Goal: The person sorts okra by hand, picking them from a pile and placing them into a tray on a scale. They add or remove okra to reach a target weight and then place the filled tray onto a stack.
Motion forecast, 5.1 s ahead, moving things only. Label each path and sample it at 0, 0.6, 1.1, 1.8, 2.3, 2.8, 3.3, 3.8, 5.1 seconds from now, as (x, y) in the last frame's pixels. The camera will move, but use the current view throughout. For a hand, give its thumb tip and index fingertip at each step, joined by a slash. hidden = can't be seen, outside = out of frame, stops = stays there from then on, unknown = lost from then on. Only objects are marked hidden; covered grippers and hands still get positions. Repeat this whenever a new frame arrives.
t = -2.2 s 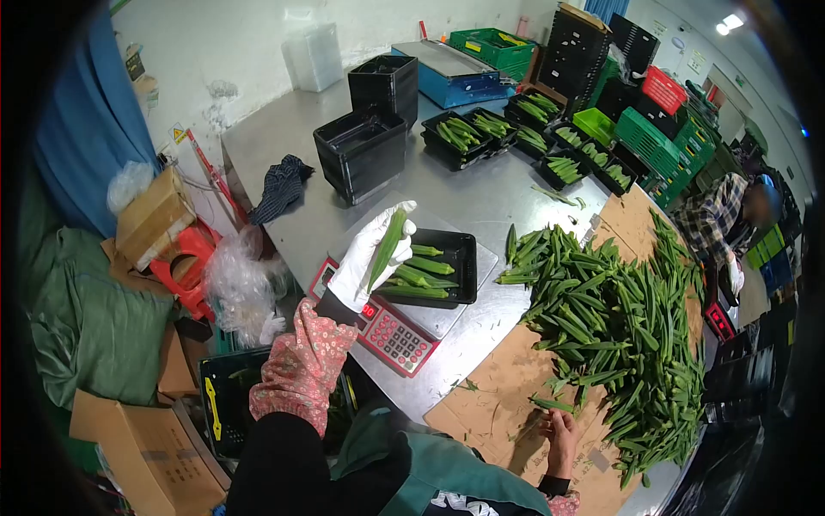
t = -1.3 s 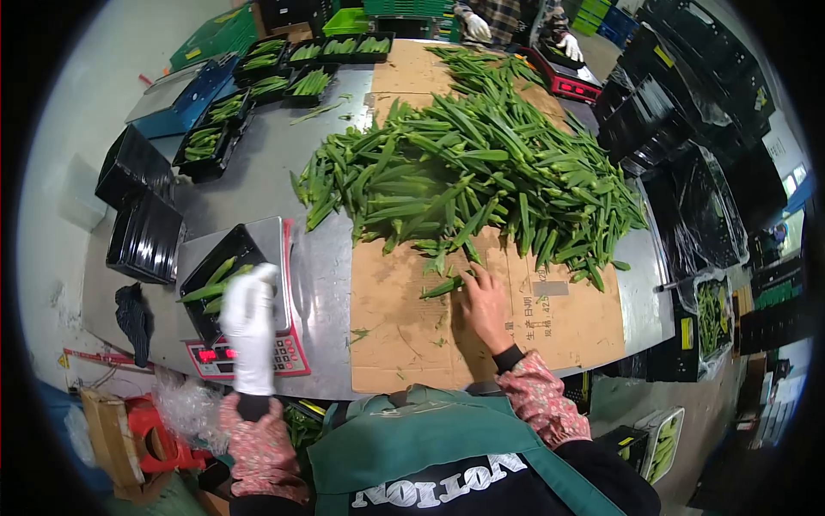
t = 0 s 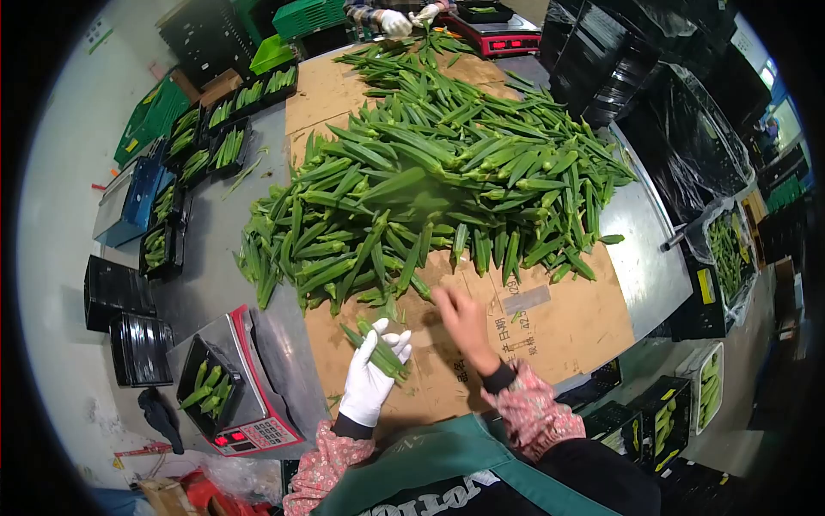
bunch of okra pods: (378, 353) (376, 353) (389, 353) (387, 367) (379, 376) (384, 380) (378, 372) (380, 374) (375, 367)
okra pod: hidden hidden hidden hidden (454, 384) (442, 393) (438, 399) (434, 406) (425, 388)
left hand: (370, 335)/(383, 324) (374, 336)/(378, 334) (390, 338)/(394, 336) (389, 353)/(398, 346) (381, 371)/(398, 342) (366, 374)/(390, 356) (354, 370)/(380, 353) (355, 366)/(379, 355) (351, 362)/(381, 348)
right hand: (430, 296)/(437, 294) (454, 247)/(469, 245) (485, 263)/(499, 250) (473, 265)/(490, 249) (441, 352)/(419, 345) (401, 370)/(403, 357) (407, 365)/(403, 341) (414, 355)/(402, 353) (397, 347)/(399, 353)

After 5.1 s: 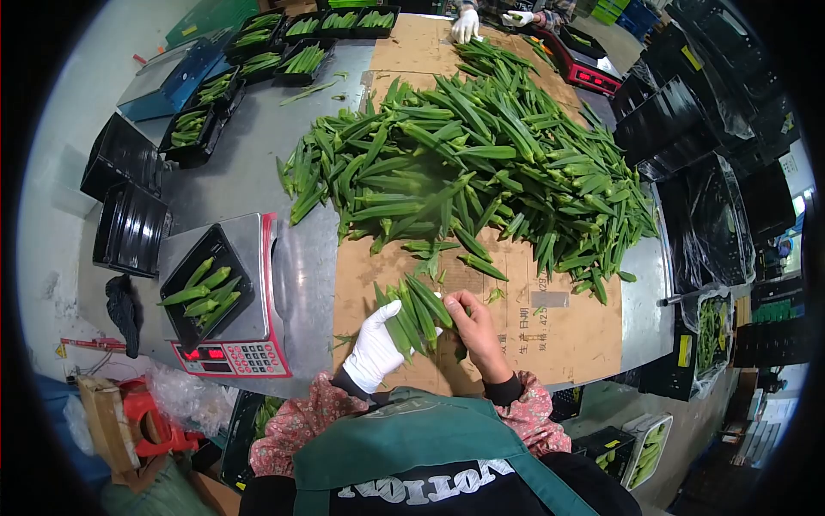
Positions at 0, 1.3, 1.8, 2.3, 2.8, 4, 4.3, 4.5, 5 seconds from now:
bunch of okra pods: (415, 315) (232, 311) (208, 301) (222, 295) stops
okra pod: (462, 348) (450, 336) (445, 337) (426, 347) (407, 357) (377, 366) (285, 324) (275, 346) (273, 338)
left hand: (395, 302)/(425, 297) (186, 324)/(203, 285) (198, 324)/(199, 308) (166, 311)/(148, 300) (178, 310)/(168, 286) (175, 329)/(151, 305) (275, 349)/(261, 319) (274, 340)/(266, 331) (254, 343)/(257, 338)
right hand: (448, 299)/(444, 307) (440, 300)/(438, 307) (432, 301)/(432, 309) (410, 313)/(410, 318) (386, 325)/(390, 330) (361, 349)/(364, 352) (276, 330)/(288, 304) (262, 339)/(277, 318) (277, 346)/(278, 329)

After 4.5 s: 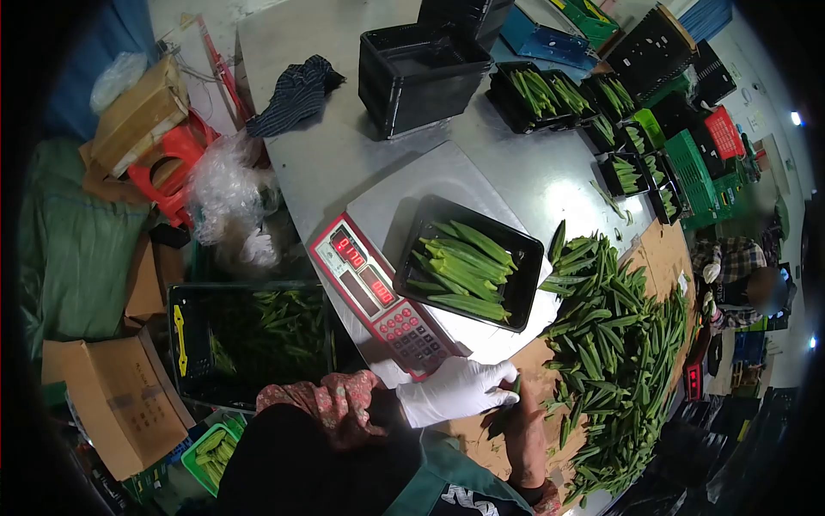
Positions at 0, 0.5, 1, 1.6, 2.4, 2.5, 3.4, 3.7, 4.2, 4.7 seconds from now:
black plastic tray: (469, 264) (469, 264) (465, 262) (469, 278) (590, 86) (574, 93) stops
black plastic tray: hidden hidden hidden hidden hidden hidden (431, 51) (423, 53) (515, 199) (476, 246)
bunch of okra pods: (463, 272) (463, 272) (454, 268) (462, 284) (589, 87) (575, 91) stops
left hand: (513, 398)/(506, 379) (503, 387)/(499, 380) (461, 367)/(464, 364) (291, 222)/(296, 214) (295, 209)/(298, 203) (293, 211)/(296, 205) (450, 72)/(450, 66) (434, 55)/(422, 58) (499, 224)/(494, 216) (519, 395)/(518, 390)
right hand: (535, 409)/(516, 376) (505, 401)/(503, 380) (491, 262)/(496, 227) (525, 290)/(531, 296) (606, 106)/(602, 110) (593, 106)/(589, 111) (616, 409)/(608, 405) (574, 457)/(567, 453) (559, 450)/(555, 449) (536, 480)/(534, 475)

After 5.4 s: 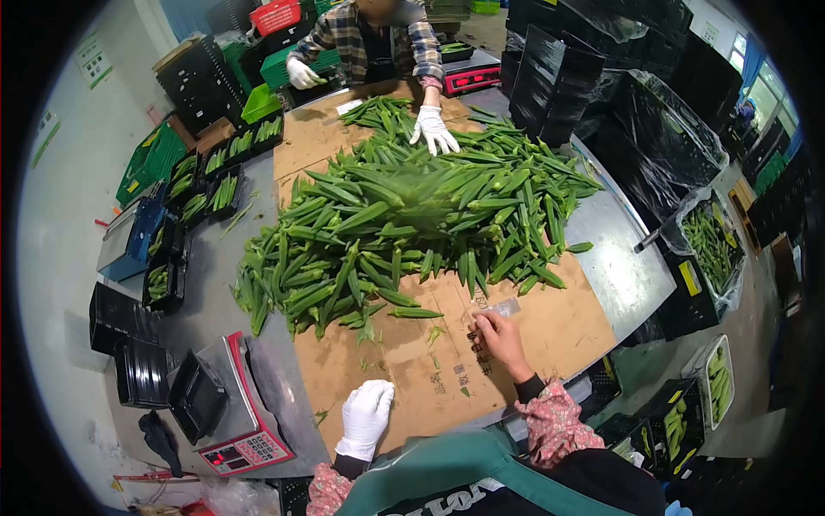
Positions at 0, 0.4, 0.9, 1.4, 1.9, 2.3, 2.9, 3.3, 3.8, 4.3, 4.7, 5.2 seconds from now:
bunch of okra pods: hidden hidden (460, 256) (396, 345) (407, 357) (403, 356) (398, 359) (400, 363) (397, 367) (391, 370) (383, 366) (378, 369)
bunch of okra pods: hidden hidden hidden hidden hidden hidden hidden hidden (449, 261) (420, 286) (406, 303) (415, 359)
left hand: (391, 393)/(389, 389) (380, 396)/(381, 394) (403, 358)/(407, 354) (396, 340)/(405, 335) (409, 352)/(417, 349) (404, 349)/(413, 344) (375, 341)/(399, 331) (383, 347)/(403, 340) (383, 352)/(400, 344) (378, 357)/(392, 349) (365, 357)/(381, 342) (360, 362)/(375, 347)
right hand: (480, 318)/(474, 319) (468, 247)/(467, 247) (444, 280)/(443, 289) (471, 276)/(485, 269) (443, 270)/(468, 245) (451, 286)/(459, 261) (436, 266)/(451, 253) (433, 264)/(450, 249) (446, 269)/(459, 260) (422, 296)/(431, 283) (417, 319)/(422, 304) (402, 368)/(398, 356)

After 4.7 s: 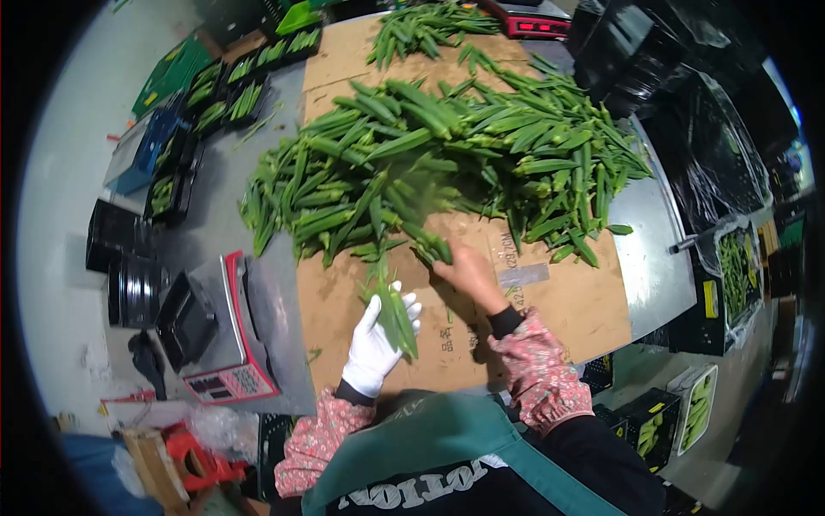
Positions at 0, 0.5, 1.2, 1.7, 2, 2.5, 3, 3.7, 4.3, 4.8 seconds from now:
bunch of okra pods: (393, 313) (390, 315) (396, 344) (446, 344) (435, 342) (386, 334) (373, 332) (384, 343) (354, 342) (357, 339)
bunch of okra pods: (431, 245) (432, 312) (451, 351) (582, 374) (478, 347) (416, 360) (408, 346) (415, 345) (393, 355) (391, 342)
left hand: (374, 299)/(396, 286) (369, 306)/(390, 292) (392, 336)/(407, 317) (429, 328)/(457, 322) (416, 336)/(451, 331) (360, 326)/(392, 318) (377, 346)/(377, 321) (369, 351)/(384, 333) (351, 353)/(362, 342) (348, 342)/(362, 336)
right hand: (440, 265)/(448, 250) (415, 320)/(412, 305) (441, 369)/(442, 334) (566, 379)/(580, 369) (463, 355)/(471, 337) (395, 370)/(407, 339) (387, 353)/(397, 330) (399, 348)/(410, 325) (386, 356)/(382, 340) (383, 345)/(382, 337)

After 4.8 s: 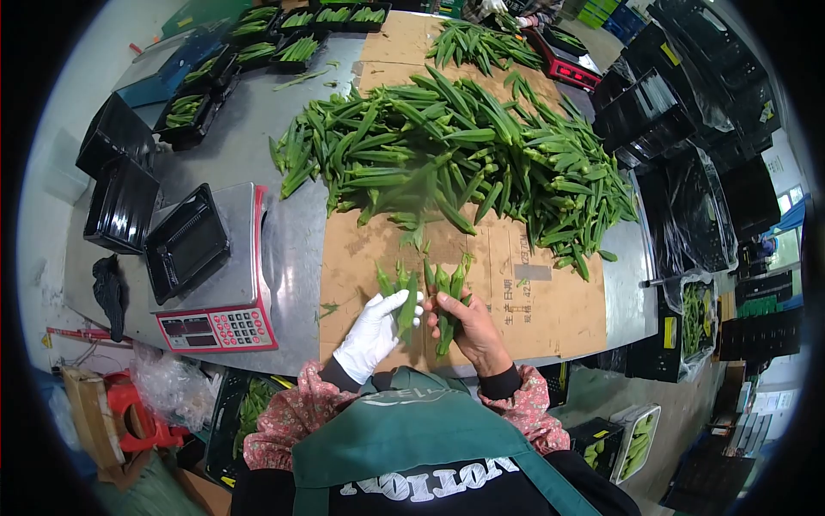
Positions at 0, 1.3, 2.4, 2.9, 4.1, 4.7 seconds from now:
bunch of okra pods: (400, 294) (315, 293) (194, 247) stops
bunch of okra pods: (446, 297) (452, 278) (493, 344) (568, 396) (482, 304) (482, 297)
left hand: (400, 292)/(413, 289) (319, 301)/(332, 259) (478, 307)/(484, 297) (517, 360)/(517, 356) (457, 279)/(490, 281) (455, 268)/(485, 276)
right hand: (441, 297)/(434, 292) (440, 273)/(442, 267) (514, 331)/(489, 322) (561, 396)/(566, 394) (494, 303)/(488, 298) (577, 270)/(589, 259)

